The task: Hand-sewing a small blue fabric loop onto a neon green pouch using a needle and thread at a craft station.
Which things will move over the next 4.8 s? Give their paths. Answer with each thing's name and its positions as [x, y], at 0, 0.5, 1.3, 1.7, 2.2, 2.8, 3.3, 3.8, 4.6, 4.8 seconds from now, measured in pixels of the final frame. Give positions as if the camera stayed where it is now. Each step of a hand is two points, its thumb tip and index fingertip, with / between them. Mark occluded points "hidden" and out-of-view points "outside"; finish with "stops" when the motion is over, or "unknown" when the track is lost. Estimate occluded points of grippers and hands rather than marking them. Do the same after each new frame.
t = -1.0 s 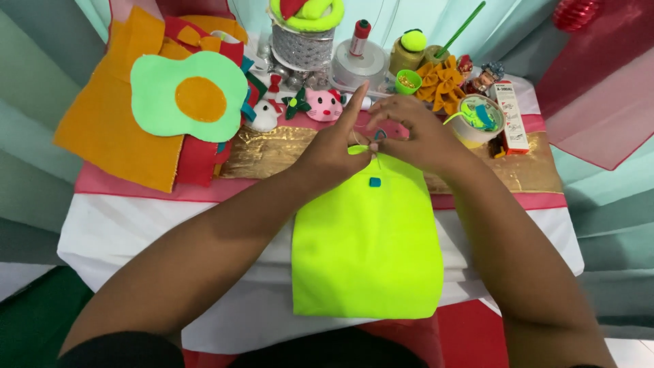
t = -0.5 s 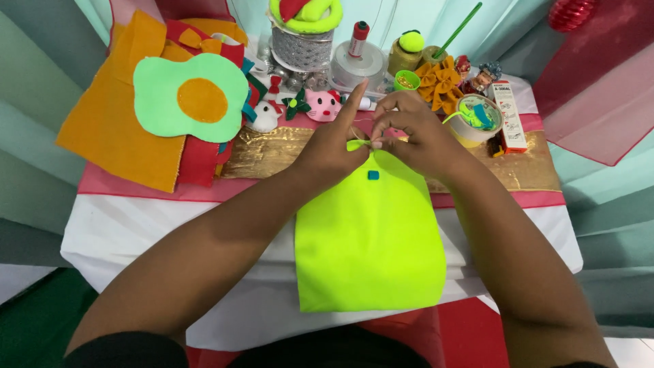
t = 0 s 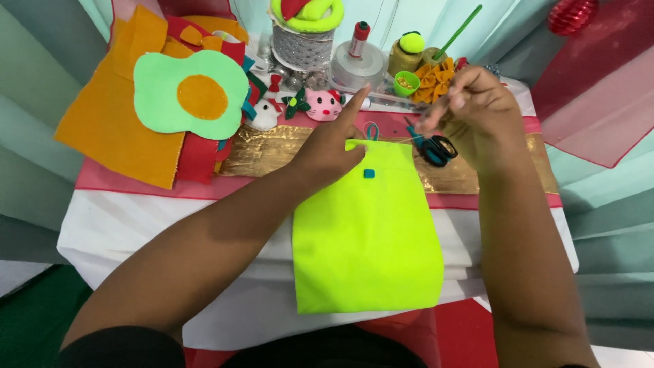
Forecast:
sewing needle with white thread: [421, 132] [477, 118] [513, 86] [414, 119] [380, 151] [406, 134] [430, 124] [444, 102] hidden hidden
left hand: [364, 149]/[366, 85] [358, 145]/[377, 114] [360, 150]/[379, 144] [362, 152]/[380, 145] [364, 150]/[375, 136] [363, 152]/[377, 143] [350, 134]/[366, 123] [355, 139]/[361, 135] [352, 132]/[357, 132] [354, 130]/[357, 128]
right hand: [447, 97]/[451, 100] [534, 73]/[532, 58] [580, 40]/[584, 35] [428, 118]/[419, 112] [385, 150]/[382, 149] [418, 128]/[407, 130] [442, 121]/[431, 123] [450, 102]/[451, 102] [435, 152]/[435, 136] [431, 158]/[433, 141]

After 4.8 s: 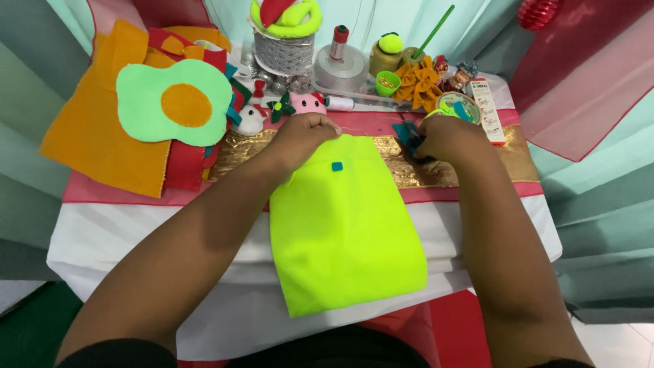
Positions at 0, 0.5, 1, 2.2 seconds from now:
black-handled scissors: [416, 142] [419, 136] [377, 154] hidden
left hand: [339, 131]/[343, 129] [339, 130]/[342, 130] [337, 130]/[342, 129] [342, 163]/[352, 110]
right hand: [417, 154]/[418, 138] [427, 144]/[404, 125] [389, 158]/[367, 141] [359, 141]/[364, 133]

